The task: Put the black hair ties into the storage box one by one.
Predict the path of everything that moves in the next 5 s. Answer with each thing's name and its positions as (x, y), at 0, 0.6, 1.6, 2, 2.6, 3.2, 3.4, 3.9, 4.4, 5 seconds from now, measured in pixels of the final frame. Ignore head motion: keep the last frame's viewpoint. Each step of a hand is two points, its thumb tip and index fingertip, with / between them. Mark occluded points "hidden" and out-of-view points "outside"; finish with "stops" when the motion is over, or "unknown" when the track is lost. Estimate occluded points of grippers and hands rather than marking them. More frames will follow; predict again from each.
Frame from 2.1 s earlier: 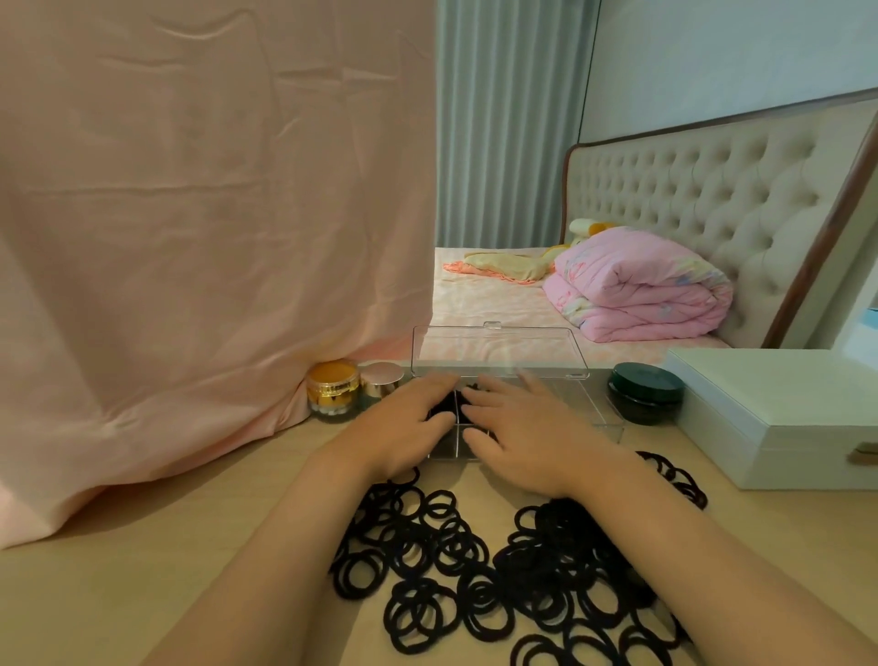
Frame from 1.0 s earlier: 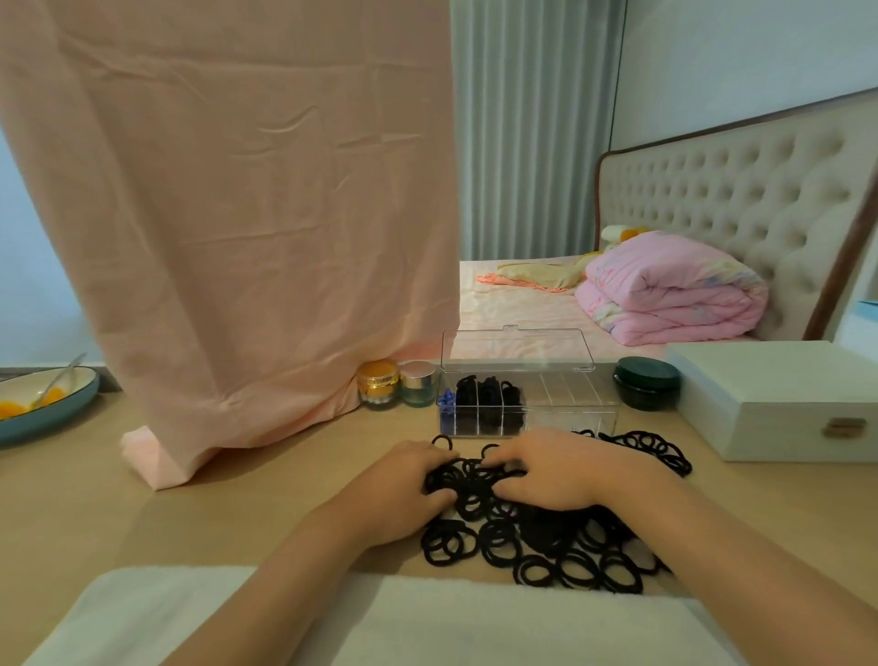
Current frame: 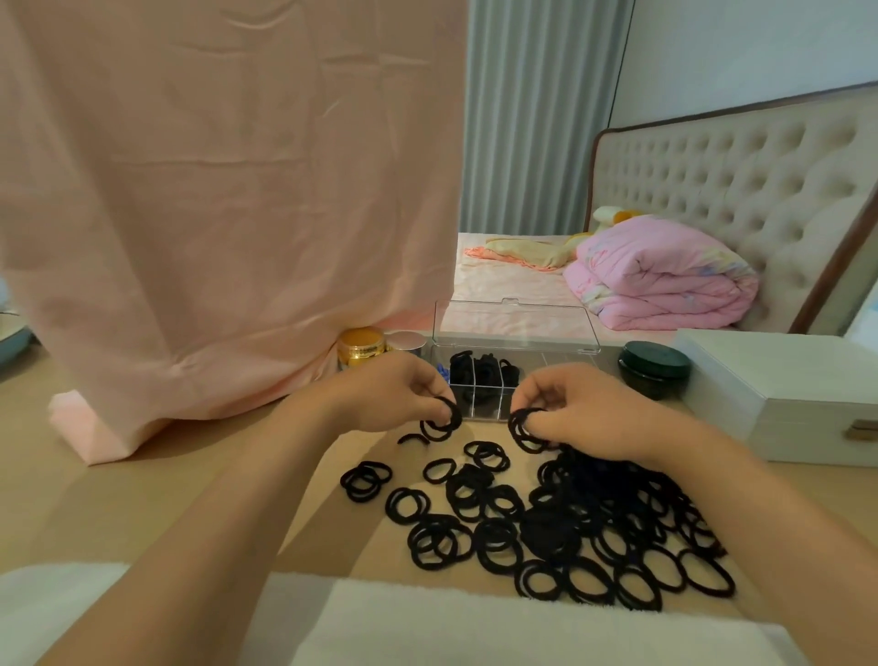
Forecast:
bunch of black hair ties: (528, 428) (492, 452) (492, 445) (481, 479) (459, 495) (479, 402) (484, 414) (482, 390) (523, 332) (530, 342)
left hand: (453, 412)/(457, 411) (407, 431)/(427, 422) (438, 450)/(442, 443) (435, 434)/(434, 434) (438, 421)/(436, 422) (500, 429)/(498, 418) (488, 437)/(492, 425) (478, 411)/(494, 399) (518, 342)/(517, 334) (507, 329)/(509, 333)
right hand: (520, 427)/(510, 423) (490, 448)/(480, 449) (492, 436)/(468, 433) (479, 474)/(461, 469) (466, 496)/(460, 487) (490, 416)/(487, 412) (494, 428)/(488, 418) (480, 396)/(481, 361) (526, 334)/(521, 322) (533, 346)/(525, 334)

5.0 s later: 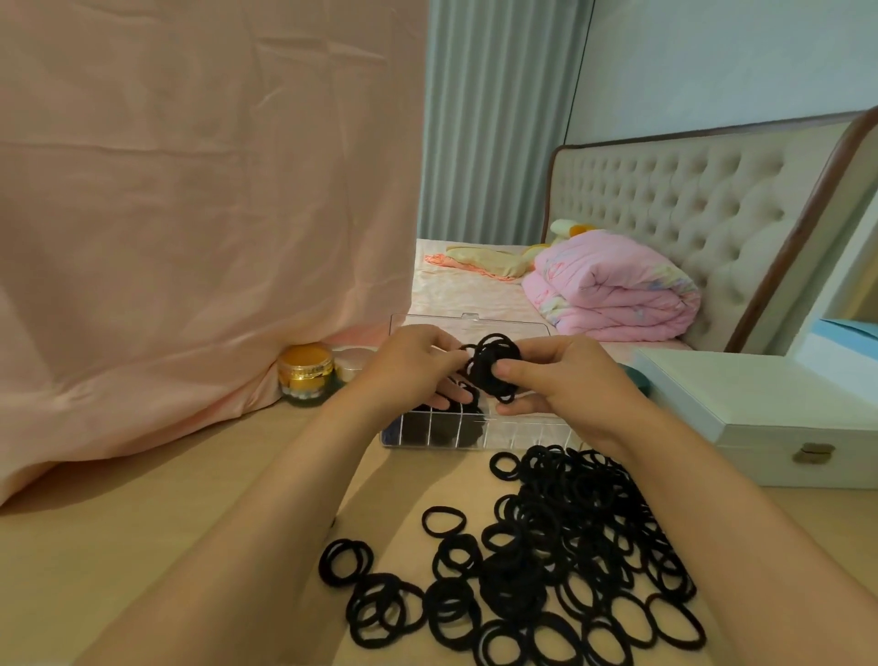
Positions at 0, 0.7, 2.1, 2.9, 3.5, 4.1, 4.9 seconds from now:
bunch of black hair ties: (492, 367) (510, 373) (486, 410) stops
left hand: (467, 351)/(470, 355) (473, 396)/(483, 382) (483, 418)/(489, 370) (337, 509)/(337, 478) (415, 510)/(439, 479) (422, 530)/(436, 477) (486, 571)/(482, 525)
right hand: (496, 371)/(487, 357) (504, 371)/(507, 366) (505, 397)/(478, 355) (400, 584)/(358, 513) (468, 544)/(445, 509) (475, 531)/(443, 486) (494, 532)/(471, 515)

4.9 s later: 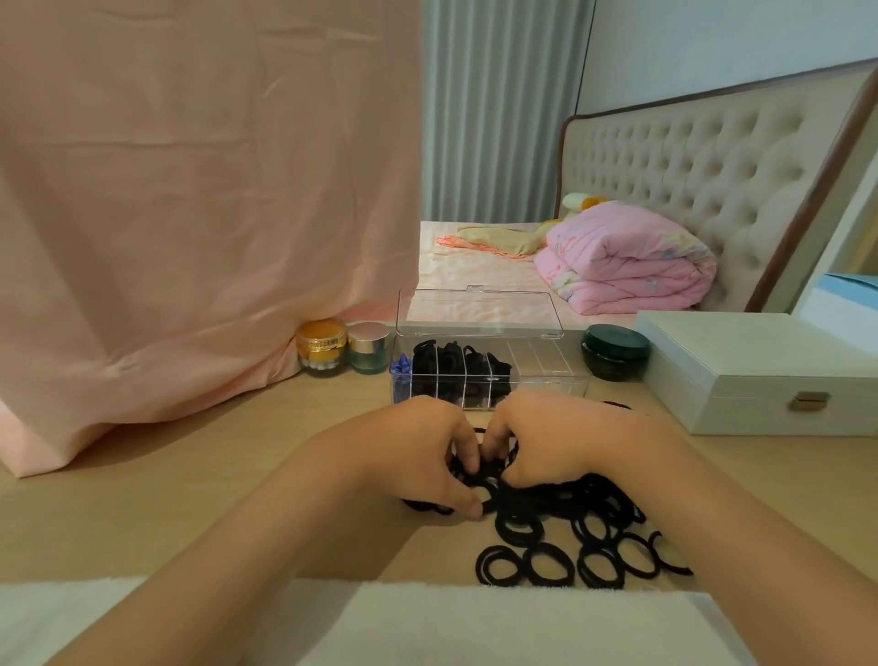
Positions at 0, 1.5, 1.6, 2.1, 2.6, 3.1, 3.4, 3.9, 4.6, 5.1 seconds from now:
bunch of black hair ties: (483, 464) (488, 420) (484, 425) (471, 477) (440, 428) (440, 412) (433, 413) (468, 375) (496, 345) (493, 369)
left hand: (487, 506)/(484, 470) (434, 468)/(454, 460) (443, 480)/(457, 465) (411, 476)/(443, 467) (421, 423)/(428, 435) (438, 402)/(448, 397) (435, 403)/(440, 396) (461, 377)/(461, 368) (480, 361)/(480, 347) (490, 366)/(496, 336)
right hand: (496, 477)/(475, 464) (482, 421)/(494, 424) (476, 431)/(486, 436) (474, 499)/(485, 485) (460, 420)/(461, 423) (444, 410)/(439, 408) (430, 397)/(422, 408) (469, 369)/(465, 363) (496, 332)/(503, 338) (506, 351)/(506, 357)

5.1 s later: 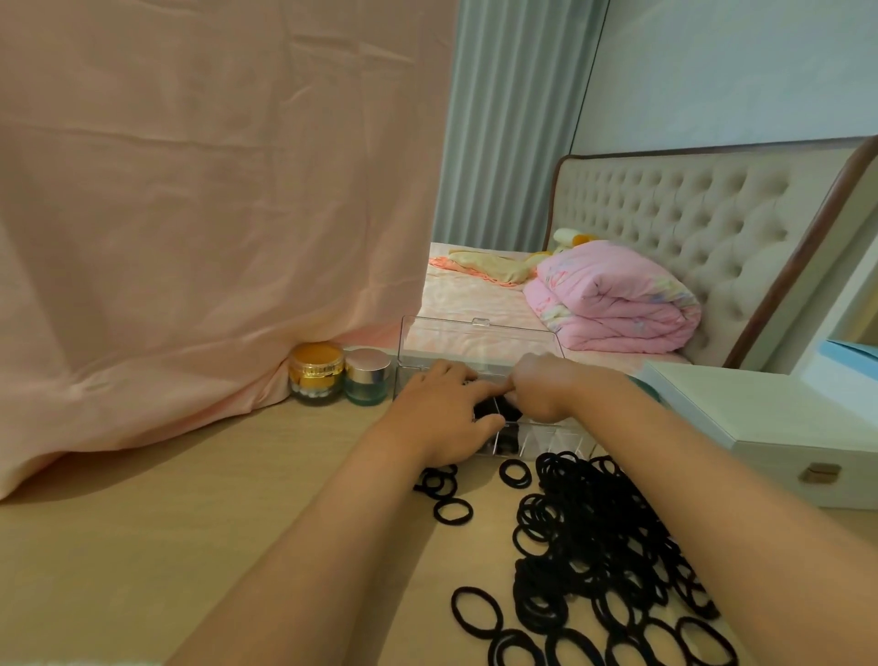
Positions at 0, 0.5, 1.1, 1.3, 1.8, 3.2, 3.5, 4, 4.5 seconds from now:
bunch of black hair ties: (514, 474) (514, 474) (514, 474) (501, 485) (497, 494) (542, 501) (521, 514) (528, 587) (510, 576)
left hand: (501, 411)/(506, 377) (512, 415)/(503, 371) (476, 438)/(485, 445) (436, 475)/(465, 457) (428, 468)/(459, 450) (459, 512)/(471, 503) (453, 510)/(460, 499) (469, 585)/(495, 563) (468, 524)/(484, 505)
right hand: (514, 393)/(512, 398) (515, 415)/(501, 418) (529, 464)/(498, 464) (515, 487)/(491, 479) (496, 498)/(506, 505) (537, 496)/(530, 501) (515, 517)/(513, 506) (540, 583)/(544, 574) (521, 578)/(524, 570)

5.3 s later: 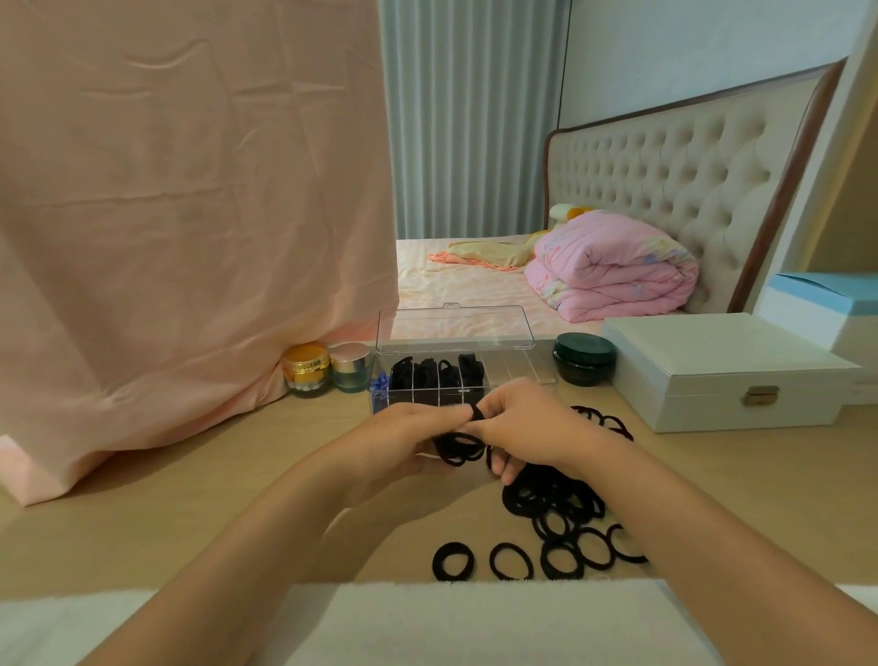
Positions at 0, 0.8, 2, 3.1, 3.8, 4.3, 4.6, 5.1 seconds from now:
bunch of black hair ties: (461, 441) (502, 367) (489, 383) stops
left hand: (468, 421)/(481, 428) (501, 365)/(497, 354) (477, 382)/(485, 347) (498, 427)/(498, 426) (500, 561)/(515, 494) (453, 499)/(452, 470) (446, 539)/(451, 527) (430, 541)/(438, 530)
right hand: (459, 425)/(465, 438) (507, 366)/(497, 360) (498, 364)/(491, 361) (517, 477)/(497, 464) (589, 526)/(580, 474) (529, 479)/(520, 455) (521, 551)/(509, 507) (537, 574)/(533, 546)

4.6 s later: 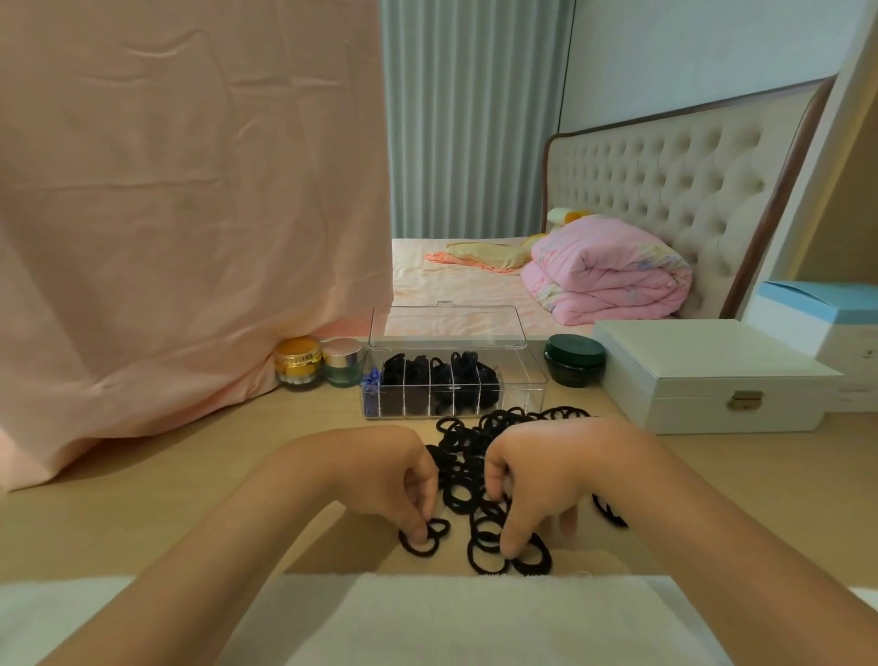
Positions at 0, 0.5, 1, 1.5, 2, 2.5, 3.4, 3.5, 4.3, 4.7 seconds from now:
bunch of black hair ties: (528, 553) (535, 557) (478, 460) (478, 445) (483, 413) (445, 422) (449, 418) (446, 420) (456, 377) (496, 345)
left hand: (431, 533)/(436, 521) (415, 535)/(424, 523) (421, 434)/(425, 442) (420, 459)/(427, 452) (411, 424)/(420, 413) (437, 409)/(449, 413) (386, 505)/(405, 492) (387, 497)/(396, 488) (456, 373)/(465, 374) (501, 355)/(499, 351)
right hand: (504, 546)/(494, 503) (520, 569)/(517, 542) (483, 455)/(472, 453) (467, 445)/(460, 429) (480, 407)/(468, 404) (441, 412)/(446, 411) (447, 419)/(437, 421) (447, 421)/(434, 422) (459, 371)/(459, 361) (503, 348)/(509, 340)

